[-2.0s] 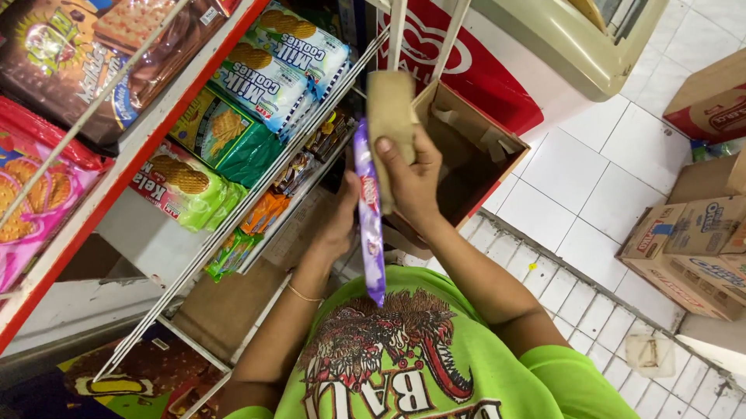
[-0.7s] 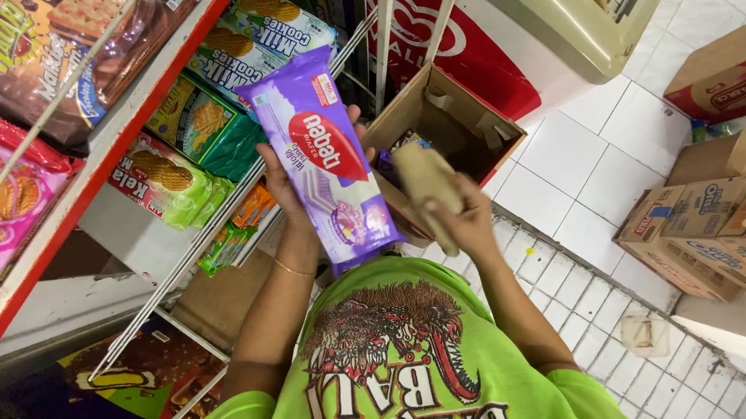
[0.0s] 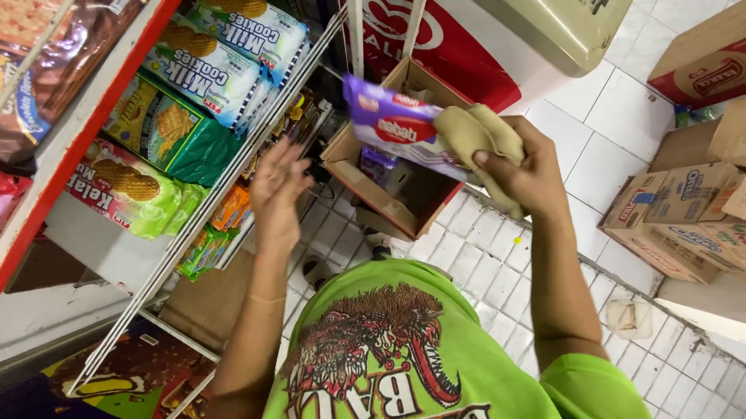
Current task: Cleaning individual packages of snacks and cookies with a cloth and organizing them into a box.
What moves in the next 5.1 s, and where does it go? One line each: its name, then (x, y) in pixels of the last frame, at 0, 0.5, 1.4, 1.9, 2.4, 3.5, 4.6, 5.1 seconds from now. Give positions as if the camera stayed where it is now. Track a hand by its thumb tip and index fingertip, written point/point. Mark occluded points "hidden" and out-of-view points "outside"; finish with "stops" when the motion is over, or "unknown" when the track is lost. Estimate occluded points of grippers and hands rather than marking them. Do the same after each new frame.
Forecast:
beige cleaning cloth: (483, 142) (377, 156) (383, 123) (412, 133) (361, 171) (341, 177) (183, 249) (268, 205)
purple Nabati wafer pack: (406, 130) (395, 127) (372, 161) stops
red-green Kelapa Muda biscuit pack: (122, 189) (122, 189) (122, 189) (122, 189) (124, 200) (137, 200) (222, 234) (204, 242)
left hand: (298, 164)/(285, 139) (223, 217)/(214, 206) (171, 269)/(161, 263) (112, 238)/(105, 236) (107, 201)/(107, 213) (115, 176)/(93, 180) (213, 295)/(188, 242) (176, 296)/(183, 235)
right hand: (464, 159)/(475, 124) (389, 163)/(391, 147) (387, 130)/(390, 110) (410, 133)/(421, 128) (355, 171)/(369, 163) (343, 172)/(350, 167) (206, 265)/(201, 245) (275, 180)/(256, 189)

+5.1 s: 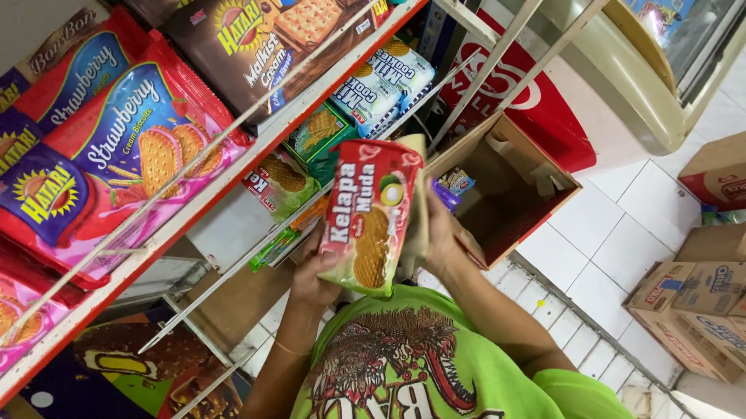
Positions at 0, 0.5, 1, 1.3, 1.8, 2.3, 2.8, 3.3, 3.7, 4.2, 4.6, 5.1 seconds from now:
beige cleaning cloth: (415, 198) (412, 184) (361, 237) (394, 155) (404, 282) (469, 219) (467, 226) (551, 165) (537, 148) (513, 151) (481, 165) (496, 160)
red-green Kelapa Muda biscuit pack: (368, 216) (372, 212) (354, 216) (359, 234) (355, 213) (412, 217) (411, 211) (445, 188) (476, 189) (491, 171) (472, 180) (482, 172)
left hand: (338, 258)/(343, 208) (390, 243)/(344, 169) (319, 216)/(352, 203) (322, 220)/(351, 211) (325, 208)/(345, 193) (414, 229)/(381, 180) (427, 238)/(400, 197) (461, 221)/(440, 174) (486, 215)/(477, 166) (473, 174)/(466, 136) (399, 183)/(386, 161) (365, 225)/(350, 204)
right hand: (428, 177)/(408, 182) (407, 203)/(399, 180) (373, 258)/(368, 239) (394, 180)/(400, 161) (410, 285)/(406, 266) (424, 255)/(432, 220) (432, 249)/(441, 226) (517, 188)/(535, 168) (531, 208)/(530, 145) (524, 183)/(525, 148) (497, 175)/(501, 167) (486, 166)/(511, 165)

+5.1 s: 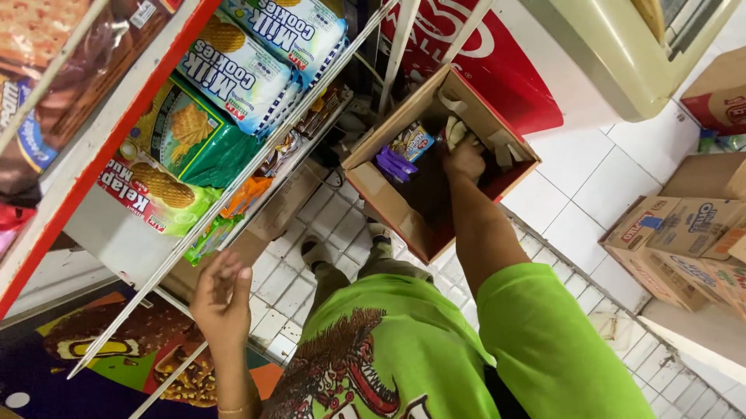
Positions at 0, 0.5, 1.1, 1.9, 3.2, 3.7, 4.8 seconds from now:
beige cleaning cloth: (456, 133) (455, 130) (455, 149) (442, 161) (245, 251) (198, 294) (258, 273)
red-green Kelapa Muda biscuit pack: (157, 192) (157, 192) (157, 192) (164, 208) (153, 279) (184, 297) (168, 356)
left hand: (250, 272)/(229, 250) (262, 272)/(242, 251) (266, 269)/(247, 247) (148, 226)/(137, 226) (125, 313)/(120, 292) (134, 326)/(188, 291) (72, 376)/(158, 338)
right hand: (444, 141)/(473, 138) (443, 149)/(462, 136) (451, 153)/(458, 145) (458, 143)/(452, 147) (245, 261)/(254, 247) (188, 328)/(190, 308) (230, 305)/(244, 284)

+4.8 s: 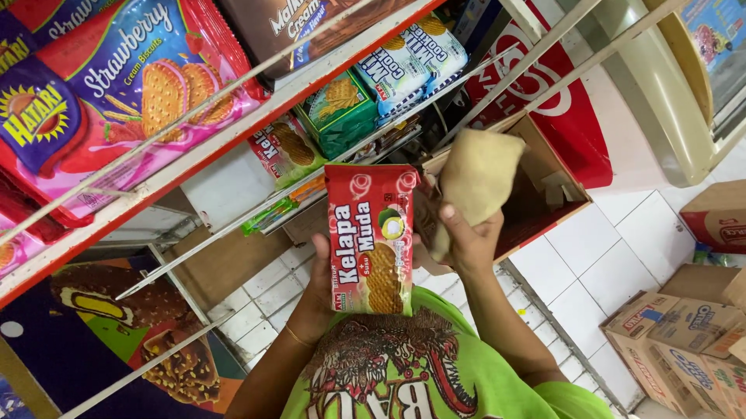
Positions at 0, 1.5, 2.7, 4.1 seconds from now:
beige cleaning cloth: (477, 180) (341, 309) (376, 247) (386, 185)
red-green Kelapa Muda biscuit pack: (371, 240) (380, 222) (389, 236) (345, 261)
left hand: (315, 225)/(388, 213) (318, 210)/(385, 215) (393, 278)/(390, 251) (336, 298)/(343, 256)
right hand: (437, 206)/(453, 191) (365, 310)/(357, 303) (387, 264)/(402, 259) (391, 202)/(389, 204)

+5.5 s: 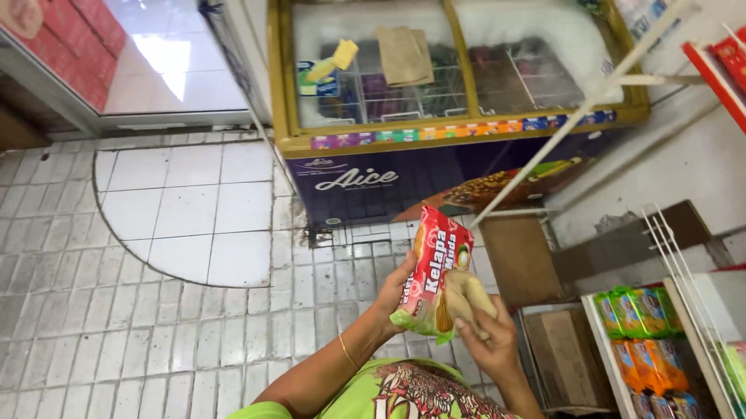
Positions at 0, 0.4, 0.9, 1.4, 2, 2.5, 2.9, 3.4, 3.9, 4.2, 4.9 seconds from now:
beige cleaning cloth: (466, 299) (485, 276) (493, 266) (517, 300) (545, 312) (500, 347) (453, 393) (441, 353) outside outside (472, 373)
red-green Kelapa Muda biscuit pack: (435, 274) (430, 287) (437, 296) (457, 264) (495, 318) (457, 342) (417, 389) outside outside outside outside
left hand: (414, 254)/(443, 263) (410, 266)/(437, 279) (412, 274)/(440, 290) (426, 242)/(460, 264) (470, 306)/(463, 268) (435, 318)/(443, 300) (408, 359)/(406, 338) outside/(398, 383) outside outside (406, 405)/(411, 360)
right hand: (456, 326)/(461, 318) (474, 289)/(477, 282) (477, 279)/(479, 274) (493, 320)/(497, 321) (514, 352)/(518, 302) (475, 373)/(493, 328) (472, 416)/(461, 396) (432, 371)/(438, 375) outside outside outside/(457, 397)

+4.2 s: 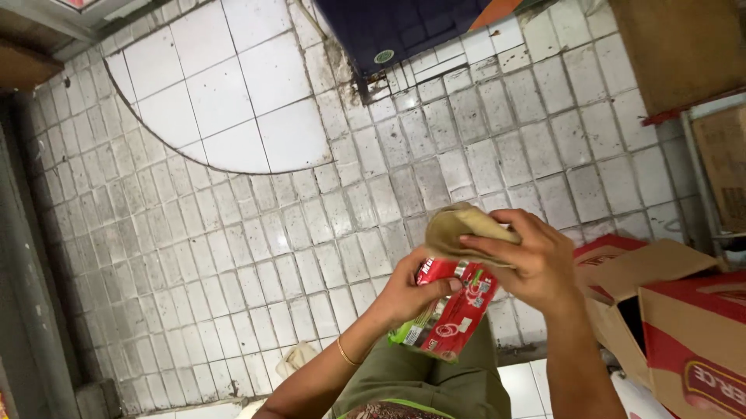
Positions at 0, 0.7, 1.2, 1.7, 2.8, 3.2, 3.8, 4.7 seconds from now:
beige cleaning cloth: (466, 233) (559, 166) (530, 122) (529, 239) outside outside outside outside
red-green Kelapa Muda biscuit pack: (445, 305) (475, 220) (459, 154) (482, 105) outside outside outside outside
left hand: (459, 291)/(452, 257) (475, 191)/(480, 150) (456, 118)/(488, 109) (480, 32)/(532, 56) outside outside outside outside
right hand: (478, 250)/(470, 240) (531, 222)/(538, 196) (483, 148)/(490, 143) (491, 247)/(501, 237) outside outside outside outside

